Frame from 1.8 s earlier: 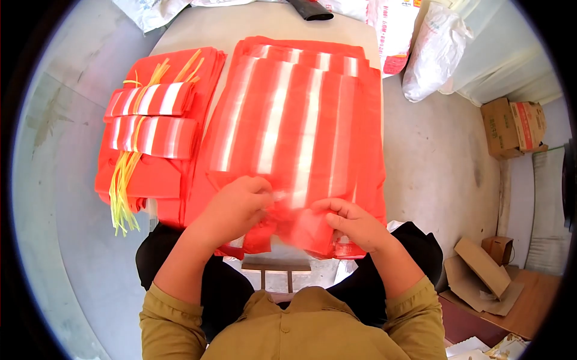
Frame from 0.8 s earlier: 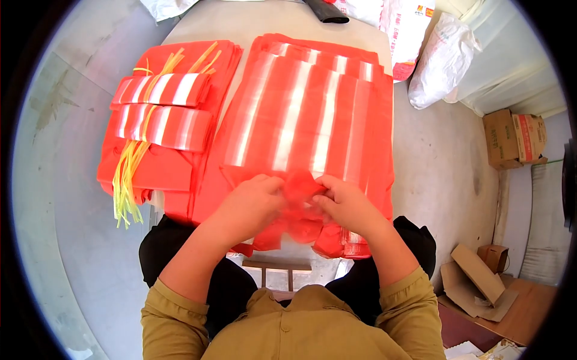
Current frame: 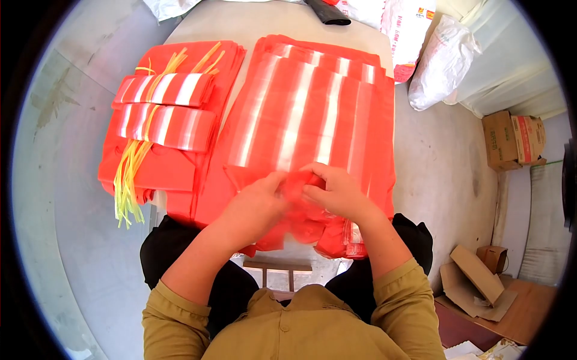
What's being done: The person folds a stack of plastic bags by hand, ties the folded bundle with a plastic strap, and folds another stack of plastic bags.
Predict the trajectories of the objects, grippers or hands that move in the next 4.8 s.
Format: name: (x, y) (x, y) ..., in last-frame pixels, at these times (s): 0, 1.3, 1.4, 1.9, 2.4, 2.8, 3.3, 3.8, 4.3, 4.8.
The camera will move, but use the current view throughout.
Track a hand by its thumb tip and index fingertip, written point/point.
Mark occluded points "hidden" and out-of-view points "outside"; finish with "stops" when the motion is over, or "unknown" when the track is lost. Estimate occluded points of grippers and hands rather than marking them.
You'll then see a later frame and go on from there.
small stack of red-and-white striped plastic bags: (303, 123) (306, 123) (306, 122) (306, 119) (305, 119) (306, 117) (309, 145) stops
left hand: (279, 213)/(292, 204) (290, 195)/(287, 192) (290, 191)/(286, 188) (288, 191)/(292, 178) (278, 191)/(291, 173) (273, 185)/(285, 169) (257, 202)/(259, 188) (227, 200)/(237, 189) (248, 212)/(254, 195) (253, 177)/(248, 173)
right hand: (308, 187)/(302, 176) (307, 184)/(300, 162) (314, 180)/(308, 163) (308, 205)/(302, 190) (310, 201)/(303, 182) (318, 194)/(307, 176) (333, 209)/(330, 206) (335, 219)/(327, 207) (333, 217)/(328, 210) (338, 187)/(336, 174)

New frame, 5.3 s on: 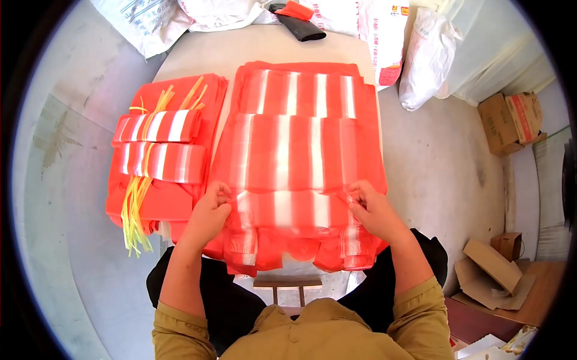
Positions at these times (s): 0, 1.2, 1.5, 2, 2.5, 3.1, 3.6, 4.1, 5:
small stack of red-and-white striped plastic bags: (293, 169) (294, 167) (292, 168) (293, 167) (294, 167) (294, 167) (299, 184) stops
left hand: (228, 206)/(229, 195) (221, 222)/(234, 201) (222, 224)/(233, 205) (222, 221)/(234, 200) (224, 218)/(237, 202) (221, 214)/(232, 203) (233, 198)/(234, 198) (231, 194)/(234, 195) (240, 206)/(226, 173)
right hand: (354, 203)/(351, 193) (357, 214)/(344, 199) (358, 214)/(347, 200) (359, 216)/(351, 202) (358, 217)/(348, 200) (362, 212)/(353, 202) (362, 184)/(361, 182) (367, 194)/(370, 172) (362, 198)/(360, 178)

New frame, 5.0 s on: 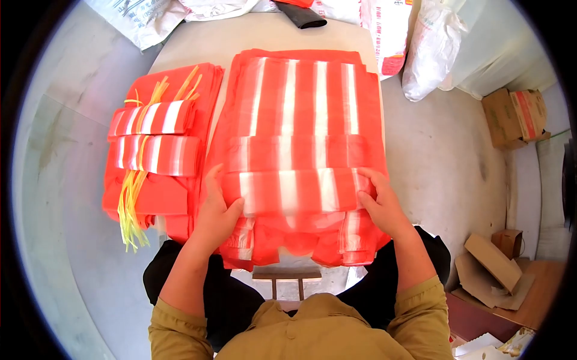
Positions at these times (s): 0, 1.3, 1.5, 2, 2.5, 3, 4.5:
left hand: (235, 199)/(220, 165) (223, 199)/(227, 194) (224, 200)/(228, 196) (227, 198)/(229, 196) (235, 205)/(229, 206) (230, 205)/(222, 208) (266, 218)/(272, 184)
right hand: (363, 192)/(361, 170) (377, 190)/(375, 177) (376, 188)/(373, 175) (377, 189)/(374, 173) (374, 187)/(373, 172) (377, 192)/(375, 171) (336, 215)/(325, 185)

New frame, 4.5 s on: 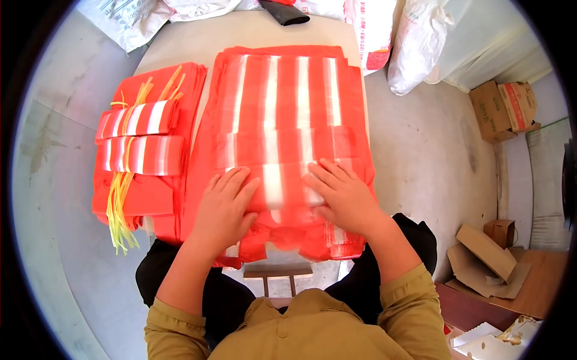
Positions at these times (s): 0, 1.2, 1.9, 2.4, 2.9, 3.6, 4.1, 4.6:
left hand: (251, 214)/(255, 179) (250, 202)/(254, 172) (255, 190)/(268, 169) (242, 186)/(251, 166) (281, 219)/(281, 188) (288, 218)/(266, 175) (274, 211)/(280, 171) (277, 216)/(291, 182)
right hand: (321, 208)/(308, 178) (309, 194)/(300, 170) (300, 188)/(282, 170) (359, 173)/(346, 152) (321, 169)/(327, 142) (293, 179)/(298, 147) (301, 153)/(294, 139) (315, 130)/(297, 118)

